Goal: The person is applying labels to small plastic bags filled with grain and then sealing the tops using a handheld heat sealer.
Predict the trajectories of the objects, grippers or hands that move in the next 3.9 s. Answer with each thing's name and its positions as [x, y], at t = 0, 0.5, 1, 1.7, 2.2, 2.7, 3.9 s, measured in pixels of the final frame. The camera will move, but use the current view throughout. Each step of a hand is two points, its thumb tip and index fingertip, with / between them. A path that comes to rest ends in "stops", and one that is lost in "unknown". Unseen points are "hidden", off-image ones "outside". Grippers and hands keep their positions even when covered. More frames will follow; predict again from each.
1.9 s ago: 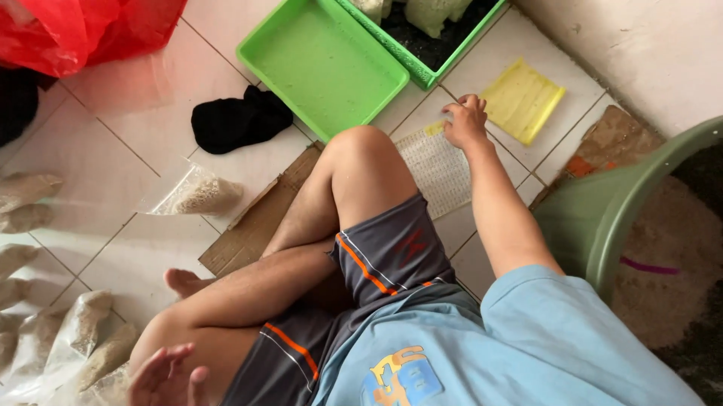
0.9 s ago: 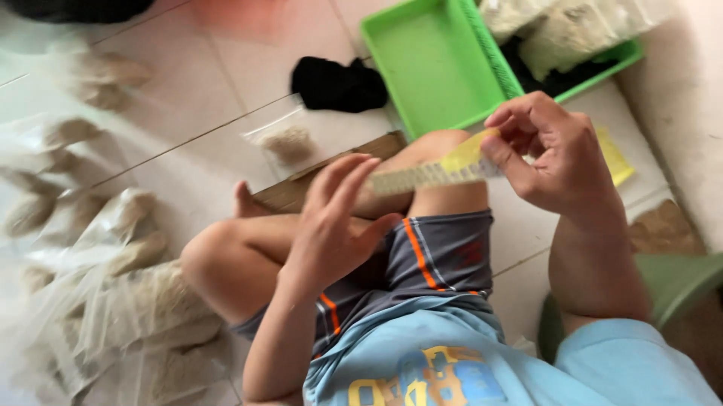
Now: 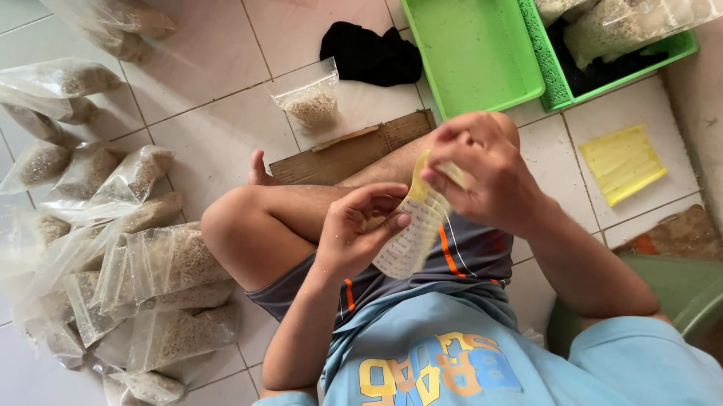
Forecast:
left hand: [416, 225]/[409, 189] [414, 222]/[397, 166] [407, 221]/[410, 207] [409, 223]/[412, 215] [409, 225]/[412, 215] [410, 219]/[409, 207] [420, 235]/[387, 171]
right hand: [423, 176]/[429, 163] [421, 216]/[418, 203] [425, 214]/[420, 206] [423, 216]/[418, 211] [426, 216]/[421, 214] [419, 221]/[415, 216] [425, 229]/[421, 227]

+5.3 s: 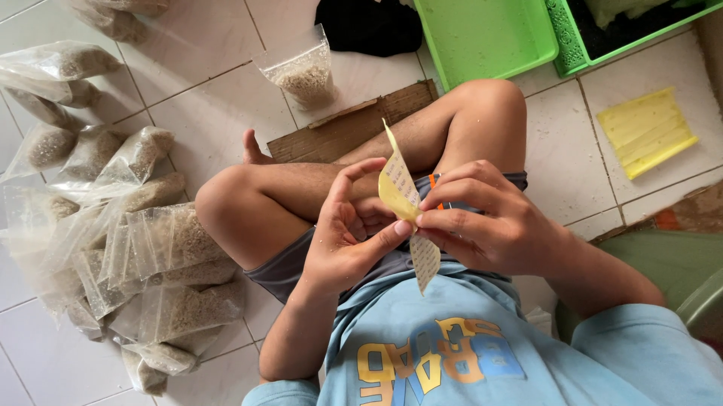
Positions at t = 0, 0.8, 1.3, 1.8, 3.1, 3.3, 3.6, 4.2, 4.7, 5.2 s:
label sheet with yellow backing: [411, 214] [408, 224] [414, 230] [416, 223] [421, 235] [424, 238] [426, 240] [430, 254] stops
left hand: [409, 229]/[382, 156] [401, 249]/[391, 181] [407, 257]/[385, 184] [410, 256]/[373, 175] [414, 260]/[396, 182] [412, 259]/[402, 186] [412, 259]/[404, 188] [416, 262]/[411, 196] [418, 261]/[406, 193] [422, 264]/[414, 197]
right hand: [420, 224]/[415, 222] [429, 246]/[428, 236] [426, 260]/[428, 247] [437, 253]/[427, 257] [445, 262]/[437, 270] [444, 260]/[436, 269] [442, 262]/[439, 268] [442, 272]/[436, 267] stops

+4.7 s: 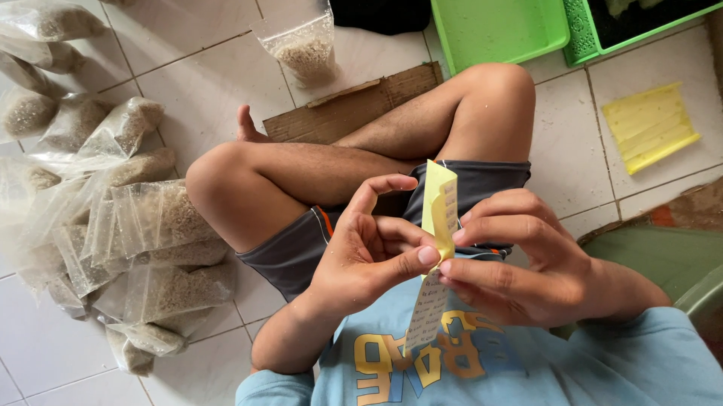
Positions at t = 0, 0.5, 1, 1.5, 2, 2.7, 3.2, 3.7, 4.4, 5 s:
label sheet with yellow backing: [437, 250] [433, 251] [437, 232] [436, 232] [433, 240] [440, 235] [444, 240] stops
left hand: [426, 258]/[414, 185] [429, 261]/[422, 189] [430, 254]/[404, 173] [430, 252]/[399, 171] [431, 249]/[401, 171] [432, 255]/[411, 182] [434, 271]/[412, 185] [434, 263]/[401, 179] [438, 260]/[394, 182] [435, 258]/[395, 177]
right hand: [451, 274]/[446, 264] [451, 273]/[448, 261] [453, 263]/[446, 253] [455, 260]/[449, 251] [457, 255]/[449, 245] [456, 256]/[459, 259] [459, 250]/[459, 241] [457, 255]/[450, 238] [457, 252]/[456, 240] [462, 238]/[464, 233]

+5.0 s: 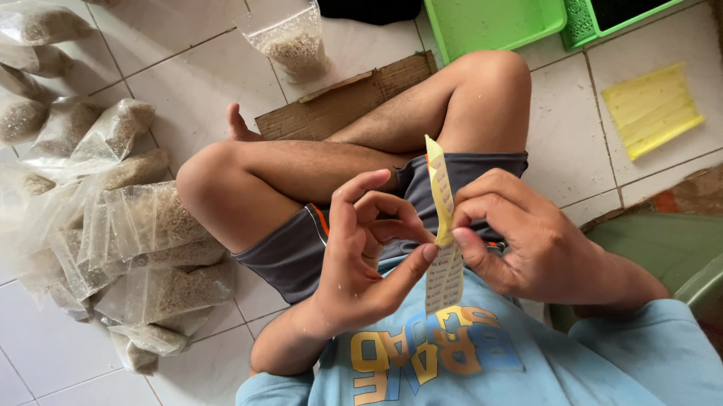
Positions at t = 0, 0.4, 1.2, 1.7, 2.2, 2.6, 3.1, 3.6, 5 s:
label sheet with yellow backing: [442, 235] [435, 237] [355, 198] [387, 236] [562, 119] [582, 130] [561, 136] stops
small white label: hidden [456, 213] [517, 110] [516, 115] [516, 115] [516, 115] [516, 115] [514, 117] [365, 153]
left hand: [430, 255]/[386, 174] [417, 242]/[381, 161] [343, 199]/[293, 154] [369, 238]/[357, 162] [364, 200]/[342, 134] [313, 168]/[291, 126] [330, 168]/[306, 132] [336, 170]/[311, 131] [366, 156]/[342, 126]
right hand: [457, 235]/[459, 230] [468, 212]/[470, 209] [524, 113]/[526, 109] [464, 193]/[428, 123] [641, 129]/[650, 120] [638, 135]/[638, 132] [533, 117]/[539, 100] [514, 120]/[521, 111] [369, 153]/[370, 148]

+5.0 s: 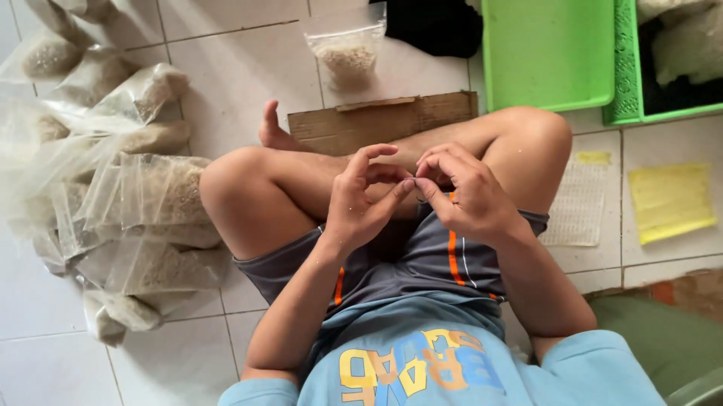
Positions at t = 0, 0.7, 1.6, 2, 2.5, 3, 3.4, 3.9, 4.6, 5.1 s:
small white label: [413, 180] [368, 111] [340, 34] [334, 36] [331, 32] [333, 33] [337, 33] hidden hidden hidden
small zip bag of grain: [347, 54] [347, 54] [334, 37] [330, 39] [331, 40] [335, 40] [337, 38] [341, 42] [345, 48] [347, 56]
left hand: [416, 184]/[399, 149] [341, 116]/[311, 73] [319, 15]/[330, 26] [315, 9]/[330, 26] [319, 15]/[330, 21] [332, 43]/[328, 20] [335, 41]/[324, 9] [334, 42]/outside [340, 42]/outside [339, 60]/outside
right hand: [417, 181]/[420, 176] [372, 110]/[380, 91] [343, 34]/[357, 19] [339, 37]/[352, 23] [336, 35]/[350, 19] [339, 35]/[352, 22] [340, 34]/[353, 20] [349, 34]/[376, 0] [346, 41]/outside [348, 53]/[354, 7]

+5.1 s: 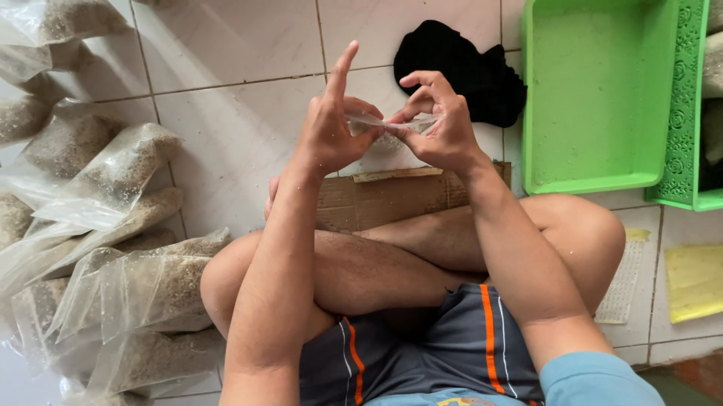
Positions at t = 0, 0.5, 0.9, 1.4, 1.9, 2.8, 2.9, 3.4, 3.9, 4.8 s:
small zip bag of grain: [386, 133] [387, 134] [387, 134] [387, 133] [386, 135] [384, 119] [384, 119] [380, 124] [385, 130] [697, 108]
left hand: [374, 132]/[349, 42] [373, 130]/[356, 52] [372, 129]/[351, 50] [374, 127]/[346, 47] [368, 131]/[338, 40] [373, 107]/[323, 56] [373, 108]/[322, 56] [372, 110]/[324, 57] [379, 131]/[342, 46] [353, 159]/[322, 97]
right hand: [389, 132]/[405, 81] [390, 133]/[411, 76] [395, 131]/[413, 75] [393, 130]/[411, 76] [389, 132]/[407, 66] [405, 99]/[427, 56] [397, 111]/[423, 55] [389, 120]/[417, 57] [413, 108]/[413, 47] outside

